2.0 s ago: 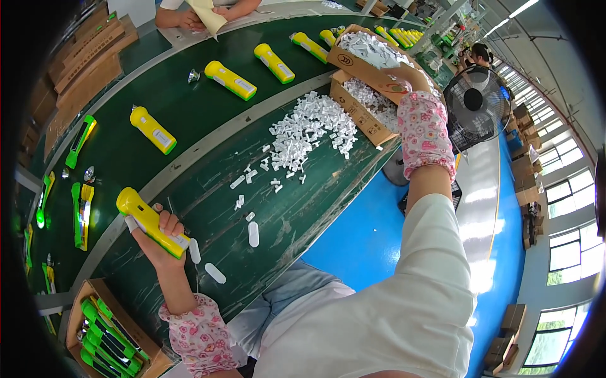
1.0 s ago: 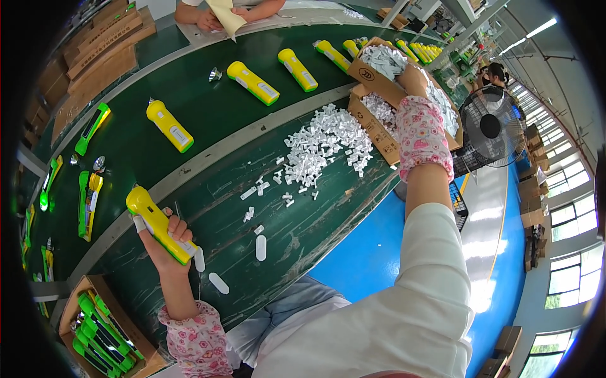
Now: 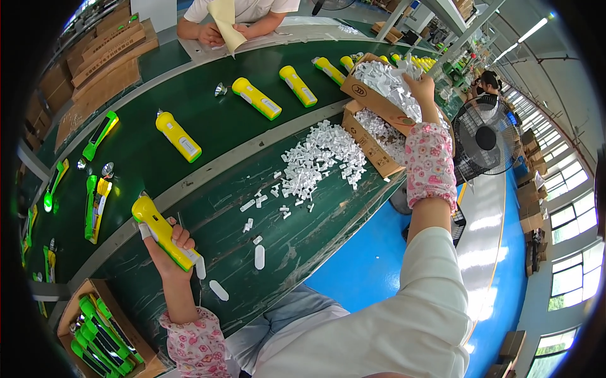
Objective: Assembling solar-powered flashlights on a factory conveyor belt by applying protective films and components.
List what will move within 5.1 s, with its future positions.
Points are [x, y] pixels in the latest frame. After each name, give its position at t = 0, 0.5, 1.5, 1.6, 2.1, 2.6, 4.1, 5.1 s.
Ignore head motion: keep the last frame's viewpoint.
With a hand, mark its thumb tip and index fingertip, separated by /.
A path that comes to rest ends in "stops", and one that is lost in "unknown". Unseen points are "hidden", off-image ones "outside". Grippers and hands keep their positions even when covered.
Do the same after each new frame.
yellow and green flashlight: [163, 232] [154, 237] [150, 239] [157, 239] [174, 243] [179, 245] [161, 250] [170, 249]
handful of white oval covers: [409, 68] [258, 181] [210, 248] stops
small white switch button: hidden hidden [214, 192] [210, 179] [203, 202] [205, 216] hidden hidden
left hand: [144, 231]/[170, 222] [143, 219]/[168, 214] [144, 217]/[167, 205] [153, 216]/[175, 202] [176, 218]/[187, 202] [187, 223]/[192, 203] [179, 223]/[178, 204] [199, 234]/[187, 211]
right hand: [403, 76]/[410, 78] [279, 187]/[273, 160] [218, 196]/[206, 192] [212, 189]/[199, 187] [212, 204]/[200, 196] [212, 209]/[204, 207] [257, 195]/[258, 189] [198, 223]/[191, 186]

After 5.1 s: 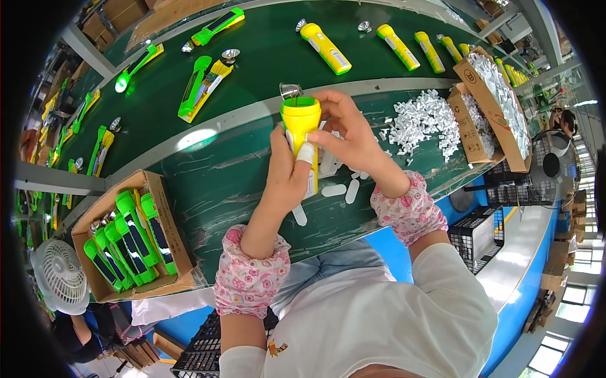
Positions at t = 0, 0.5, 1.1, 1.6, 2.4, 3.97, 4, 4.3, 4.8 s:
yellow and green flashlight: [302, 144] [290, 141] [292, 59] [314, 56] stops
yellow and green flashlight: [204, 89] [204, 89] [214, 80] [233, 87] [287, 119] [271, 133] [266, 131] [260, 129] [255, 133]
left hand: [305, 148]/[297, 122] [278, 124]/[289, 118] [217, 95]/[183, 82] [250, 92]/[229, 84] [262, 113]/[293, 105] [262, 124]/[264, 111] [259, 124]/[263, 111] [252, 121]/[264, 110] [235, 118]/[242, 108]
right hand: [312, 136]/[317, 97] [298, 153]/[294, 109] [290, 71]/[295, 54] [330, 112]/[326, 106] [325, 121]/[322, 116] [308, 137]/[298, 118] [307, 137]/[297, 118] [300, 141]/[287, 114] [292, 160]/[273, 133]

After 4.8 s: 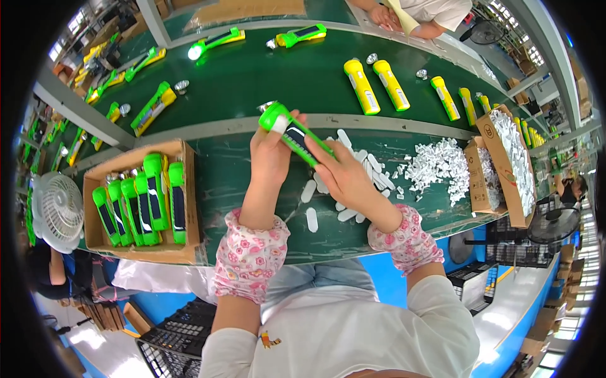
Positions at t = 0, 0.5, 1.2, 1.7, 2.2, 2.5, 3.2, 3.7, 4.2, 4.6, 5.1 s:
yellow and green flashlight: [297, 137] [269, 133] [308, 134] [310, 136] [279, 82] [294, 80] [308, 78] [321, 76] stops
yellow and green flashlight: [301, 36] [301, 36] [301, 36] [301, 36] [301, 36] [317, 38] [316, 78] [289, 118] [307, 118] [303, 119] [289, 119]
white oval cover: hidden hidden hidden hidden hidden hidden hidden hidden [324, 115] [307, 114] hidden
left hand: [282, 120]/[289, 113] [257, 116]/[274, 119] [302, 123]/[313, 116] [313, 134]/[308, 120] [280, 72]/[280, 72] [306, 84]/[281, 74] [301, 81]/[319, 76] [273, 115]/[287, 105] [287, 116]/[307, 101] [300, 120]/[299, 101] [275, 115]/[282, 103]
right hand: [321, 169]/[312, 141] [376, 154]/[374, 140] [343, 123]/[341, 119] [316, 126]/[323, 105] [325, 59]/[328, 44] [335, 37]/[325, 22] [331, 107]/[345, 84] [343, 140]/[351, 136] [334, 122]/[329, 106] [315, 127]/[309, 110] [325, 129]/[322, 112]

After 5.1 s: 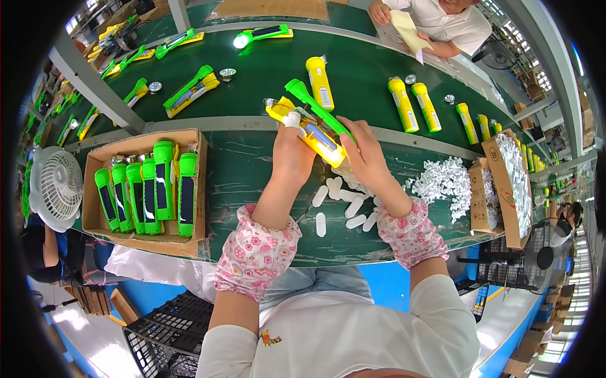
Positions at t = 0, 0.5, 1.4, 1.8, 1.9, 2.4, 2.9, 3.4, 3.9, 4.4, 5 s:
yellow and green flashlight: [312, 125] [310, 125] [304, 131] [302, 131] [296, 135] [326, 132] [336, 138] [331, 140] [331, 112] [387, 100] [399, 104]
yellow and green flashlight: [191, 92] [191, 92] [191, 92] [191, 92] [191, 92] [191, 92] [191, 92] [191, 92] [191, 92] [218, 88] [339, 118]
small white switch button: hidden hidden hidden hidden hidden [410, 175] [337, 131] hidden hidden hidden hidden
left hand: [294, 118]/[300, 107] [308, 129]/[304, 110] [277, 112]/[281, 103] [274, 112]/[296, 116] [274, 111]/[292, 117] [303, 118]/[322, 117] [332, 136]/[333, 121] [326, 136]/[326, 122] [322, 96]/[323, 92] [206, 109]/[198, 89] [302, 103]/[304, 110]
right hand: [343, 138]/[340, 121] [338, 144]/[332, 125] [324, 158]/[320, 126] [359, 165]/[358, 143] [402, 177]/[399, 164] [408, 177]/[409, 170] [344, 133]/[344, 128] [333, 133]/[342, 104] [327, 134]/[336, 103] [382, 105]/[390, 96] [336, 106]/[325, 115]

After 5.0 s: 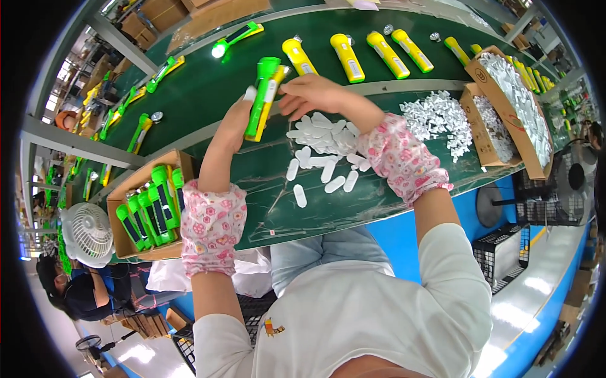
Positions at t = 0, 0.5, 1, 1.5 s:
yellow and green flashlight: [264, 98] [257, 112] [243, 115] [250, 119]
white oval cover: hidden [328, 127] [272, 108] [273, 119]
left hand: [254, 95]/[263, 99] [248, 108]/[275, 100] [257, 110]/[279, 89] [257, 110]/[273, 98]
right hand: [286, 86]/[282, 96] [335, 128]/[337, 122] [280, 109]/[273, 97] [297, 130]/[296, 94]

